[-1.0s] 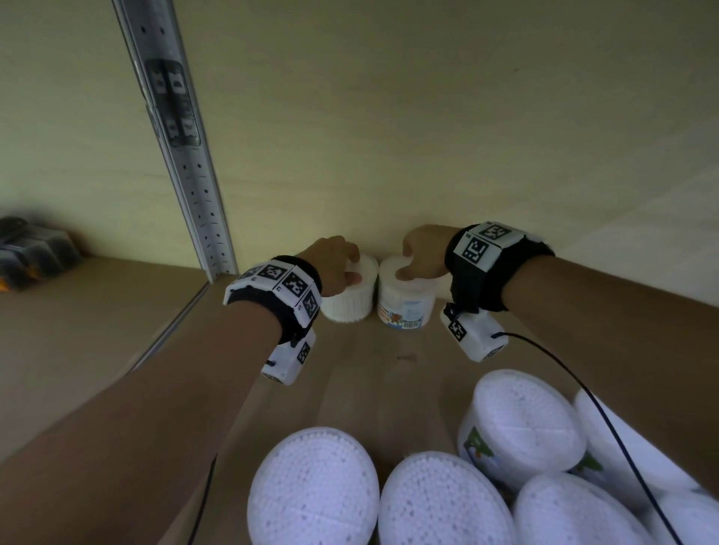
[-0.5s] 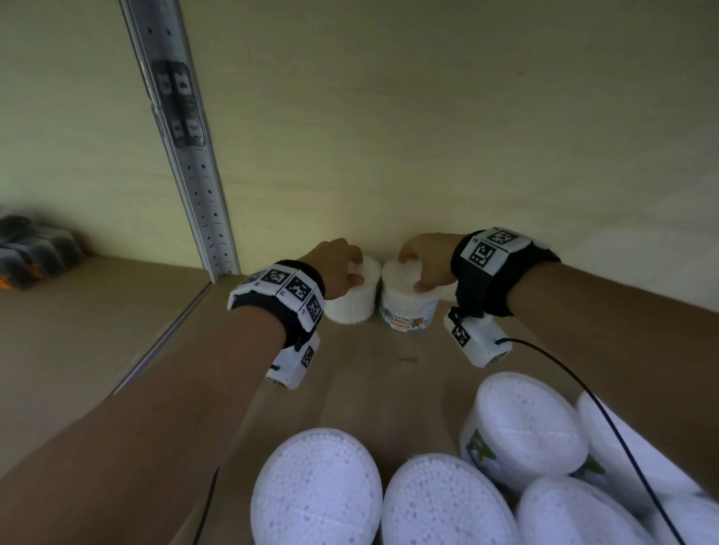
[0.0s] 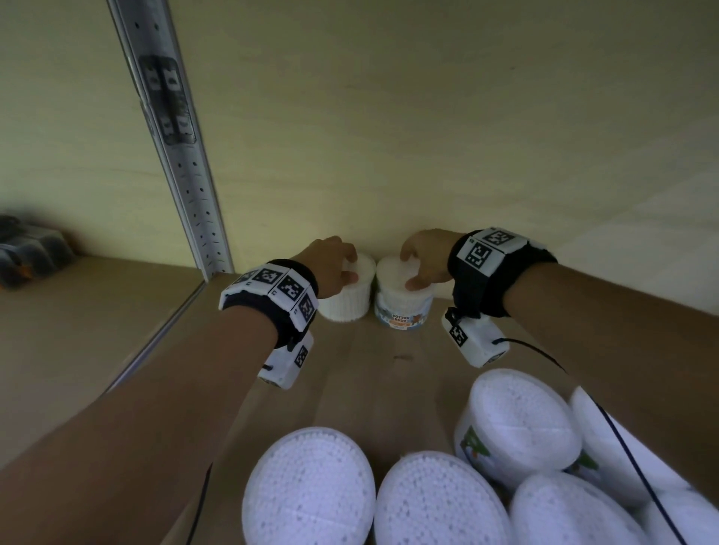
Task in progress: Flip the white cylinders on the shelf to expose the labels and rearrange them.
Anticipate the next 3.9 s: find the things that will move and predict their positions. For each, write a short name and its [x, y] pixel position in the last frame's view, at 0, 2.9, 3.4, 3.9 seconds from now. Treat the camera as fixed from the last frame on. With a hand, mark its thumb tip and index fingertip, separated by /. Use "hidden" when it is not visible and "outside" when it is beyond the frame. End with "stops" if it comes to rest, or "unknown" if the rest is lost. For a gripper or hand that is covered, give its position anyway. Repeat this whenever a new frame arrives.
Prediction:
white cylindrical cotton swab tub: [346, 293] [348, 292] [348, 292] [346, 315]
white cylindrical cotton swab tub: [403, 296] hidden hidden [404, 324]
left hand: [356, 273]/[352, 256] [362, 273]/[353, 253] [357, 274]/[356, 255] [361, 297]/[358, 272]

